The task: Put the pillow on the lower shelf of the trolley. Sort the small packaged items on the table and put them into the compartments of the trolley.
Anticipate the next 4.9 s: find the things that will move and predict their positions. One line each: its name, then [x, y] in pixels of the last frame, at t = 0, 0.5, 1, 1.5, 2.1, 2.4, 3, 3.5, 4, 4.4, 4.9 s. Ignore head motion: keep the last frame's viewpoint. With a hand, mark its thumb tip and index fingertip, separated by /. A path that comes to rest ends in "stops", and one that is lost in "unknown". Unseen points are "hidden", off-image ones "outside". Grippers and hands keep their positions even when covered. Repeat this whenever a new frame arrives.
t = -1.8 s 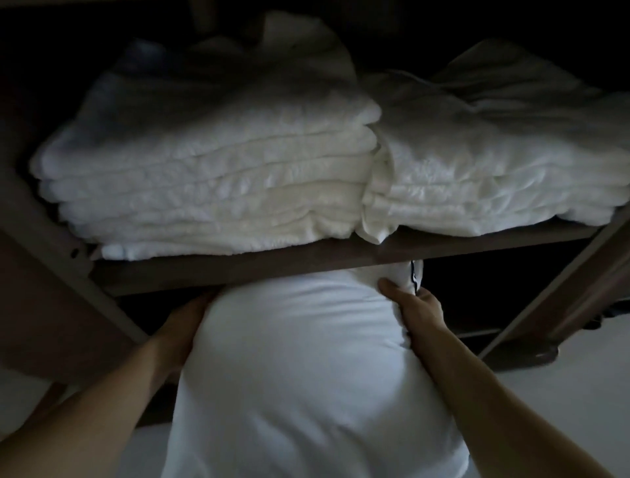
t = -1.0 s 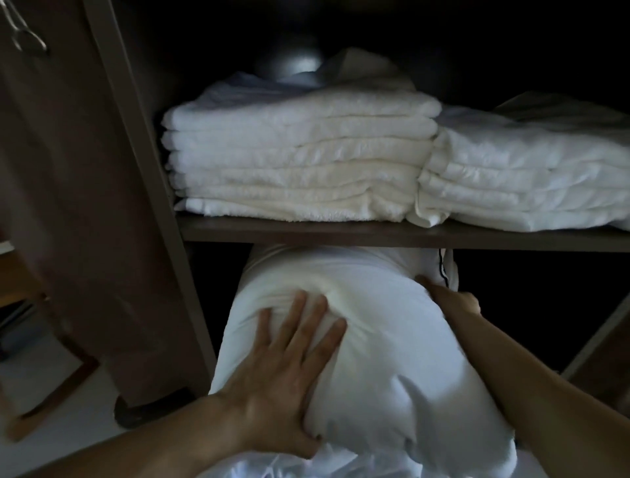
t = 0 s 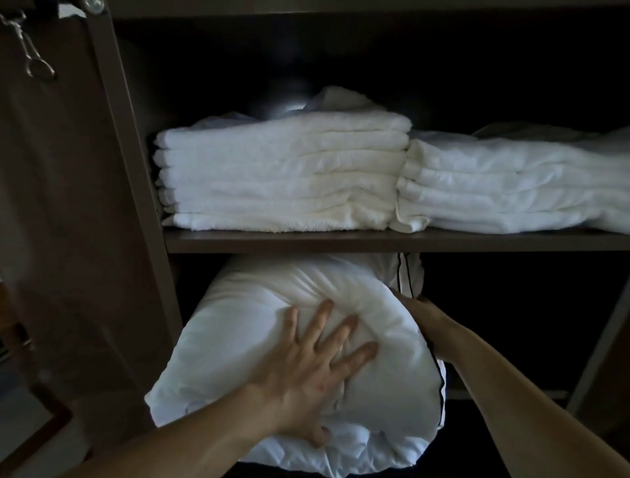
white pillow: [305, 360] [301, 365] [297, 359] [287, 325] [285, 319] [288, 310] [238, 231] [238, 231] [238, 231] hidden hidden
left hand: [335, 432]/[374, 334] [317, 414]/[356, 341] [316, 394]/[336, 353] [276, 324]/[316, 284] [252, 394]/[276, 313] [251, 371]/[277, 301] [247, 382]/[266, 310] outside unknown
right hand: [380, 285]/[385, 303] [368, 359]/[374, 306] [372, 420]/[385, 325] [346, 337]/[353, 274] [334, 365]/[333, 293] [345, 329]/[331, 285] [308, 388]/[312, 310] outside/[131, 118] unknown

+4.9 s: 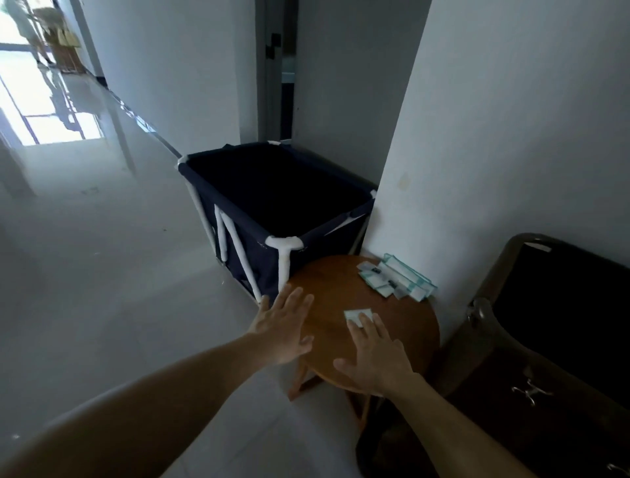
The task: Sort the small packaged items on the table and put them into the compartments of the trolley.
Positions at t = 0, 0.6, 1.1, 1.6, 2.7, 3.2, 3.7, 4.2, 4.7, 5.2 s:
clear packet with dark label: [370, 269] [370, 269] [370, 269] [372, 268] [374, 269] [371, 268] [367, 249] [369, 230] [434, 230] outside
clear packet with dark label: [393, 285] [393, 285] [393, 285] hidden hidden [390, 284] [382, 250] [378, 239] [448, 220] outside
left hand: [313, 335]/[310, 290] [351, 270]/[352, 245] [359, 257]/[361, 245] [364, 266]/[361, 261] [378, 262]/[379, 267] [375, 261]/[375, 265] [372, 241]/[372, 245] [377, 232]/[379, 237] [429, 211]/[432, 214] outside
right hand: [335, 356]/[350, 317] [356, 286]/[371, 269] [372, 270]/[384, 264] [375, 271]/[381, 269] [389, 273]/[390, 276] [393, 289]/[397, 291] [381, 253]/[385, 253] [373, 243]/[381, 246] [458, 225]/[461, 230] outside

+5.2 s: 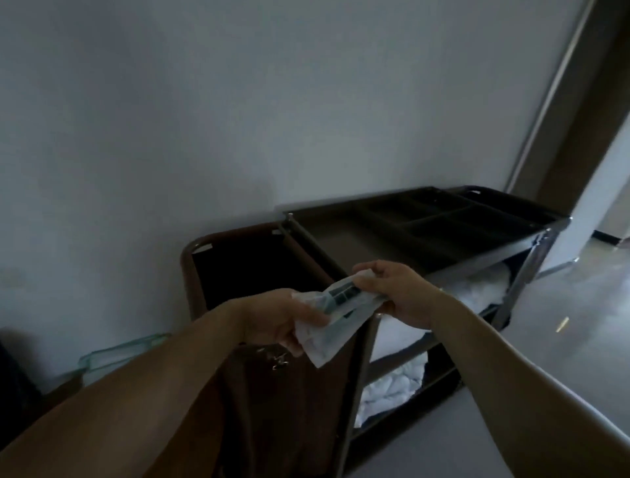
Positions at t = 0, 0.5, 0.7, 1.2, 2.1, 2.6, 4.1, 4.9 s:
clear packet with dark label: [330, 330] [433, 274] [427, 236] [392, 208] [392, 204] [401, 192] [415, 205] hidden
clear packet with dark label: [345, 298] [454, 272] [442, 249] [422, 211] [372, 222] [395, 214] [395, 214] hidden
left hand: [328, 320]/[334, 315] [444, 278]/[446, 278] [436, 242]/[435, 242] [395, 217]/[392, 219] [372, 217]/[368, 219] [386, 201]/[383, 205] [317, 248]/[289, 247] outside
right hand: [353, 282]/[351, 274] [457, 246]/[449, 255] [440, 233]/[437, 243] [419, 205]/[420, 211] [367, 222]/[373, 221] [379, 195]/[378, 200] [323, 236]/[306, 218] [71, 402]/[42, 366]

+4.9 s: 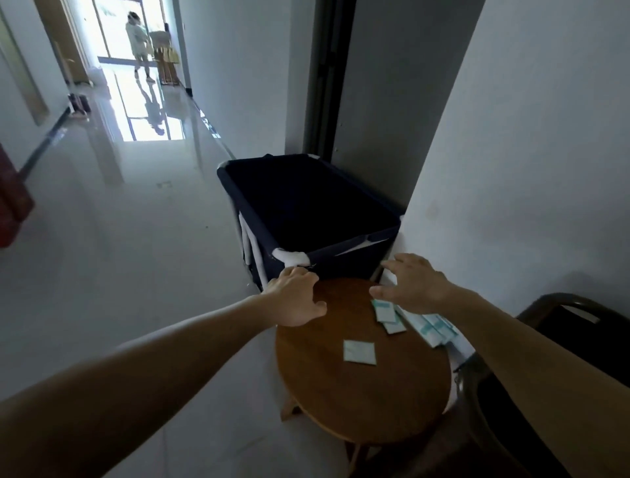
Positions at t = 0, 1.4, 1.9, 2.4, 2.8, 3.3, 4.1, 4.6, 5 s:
square white and teal sachet: [359, 352] [352, 368] [366, 328] [358, 325] [368, 321] [380, 290] [390, 249] [477, 286] outside
square white and teal sachet: [384, 311] [384, 311] [384, 311] [381, 309] [379, 303] [394, 286] [389, 248] [471, 289] hidden
left hand: [325, 304]/[315, 282] [350, 334]/[352, 327] [362, 315]/[366, 316] [351, 307]/[362, 304] [364, 299]/[367, 300] [382, 280]/[381, 282] [387, 242]/[391, 245] [468, 278]/[470, 283] outside
right hand: [369, 287]/[384, 258] [352, 344]/[374, 351] [381, 311]/[376, 314] [381, 318]/[396, 316] [379, 306]/[381, 306] [392, 280]/[396, 281] [395, 253]/[397, 252] [496, 309]/[505, 314] unknown

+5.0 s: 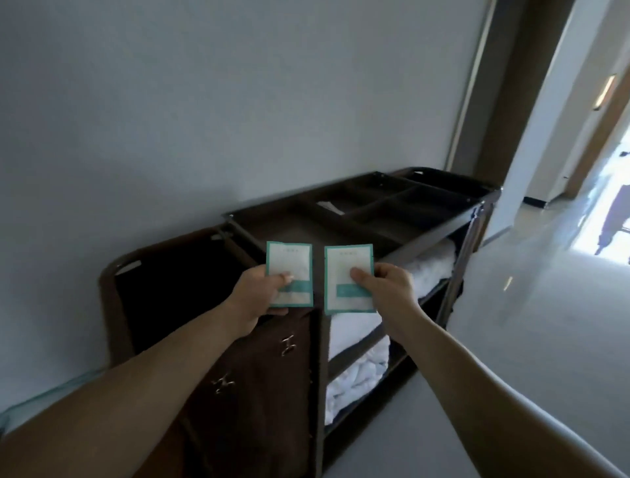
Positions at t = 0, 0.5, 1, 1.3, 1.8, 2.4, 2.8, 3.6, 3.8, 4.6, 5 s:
square white and teal sachet: [289, 274] [421, 235] [406, 189] [384, 183] [359, 183] [351, 187] [366, 179] [364, 200] [366, 198] hidden hidden
square white and teal sachet: [349, 279] [470, 242] [443, 182] [422, 169] [390, 174] [384, 178] [409, 159] [409, 159] [409, 159] hidden hidden
left hand: [290, 275]/[293, 272] [423, 235]/[421, 235] [407, 187]/[406, 187] [384, 183]/[384, 183] [361, 183]/[358, 183] [352, 185]/[346, 187] [366, 179]/[368, 179] [355, 189]/[355, 192] [357, 188]/[358, 191] [316, 290]/[295, 295] outside
right hand: [350, 271]/[354, 274] [463, 243]/[465, 245] [440, 186]/[442, 187] [413, 176]/[415, 177] [370, 190]/[371, 191] [358, 192]/[363, 191] [366, 178]/[369, 180] [366, 196]/[369, 196] [368, 190]/[369, 192] [322, 257]/[296, 243] [252, 380]/[210, 360]

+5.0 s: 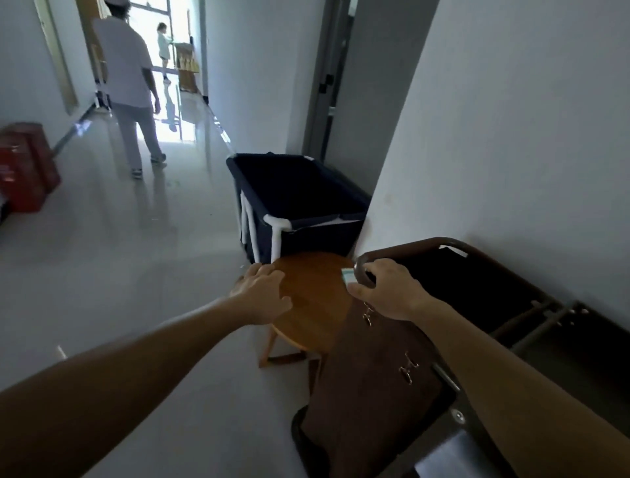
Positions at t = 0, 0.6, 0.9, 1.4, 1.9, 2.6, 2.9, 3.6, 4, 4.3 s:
small white and teal sachet: hidden [349, 280] [349, 280] [349, 280] [349, 280] [345, 282] [344, 285] [334, 278] [327, 271] [332, 264]
small white and teal sachet: hidden [346, 279] [346, 279] [346, 279] [346, 279] [346, 279] [346, 279] [346, 279] [338, 283] [348, 262]
left hand: [291, 297]/[284, 279] [285, 229]/[280, 218] [298, 219]/[296, 209] [319, 224]/[320, 219] [334, 251]/[333, 249] [332, 267]/[331, 268] [333, 269]/[330, 271] [333, 268]/[333, 269] [327, 263]/[327, 261] [332, 255]/[332, 255]
right hand: [347, 283]/[364, 268] [316, 216]/[328, 207] [323, 212]/[337, 210] [339, 231]/[348, 239] [351, 264]/[358, 273] [346, 279]/[353, 282] [346, 281]/[346, 286] [348, 275]/[350, 277] [332, 288]/[345, 296] [346, 273]/[350, 271]

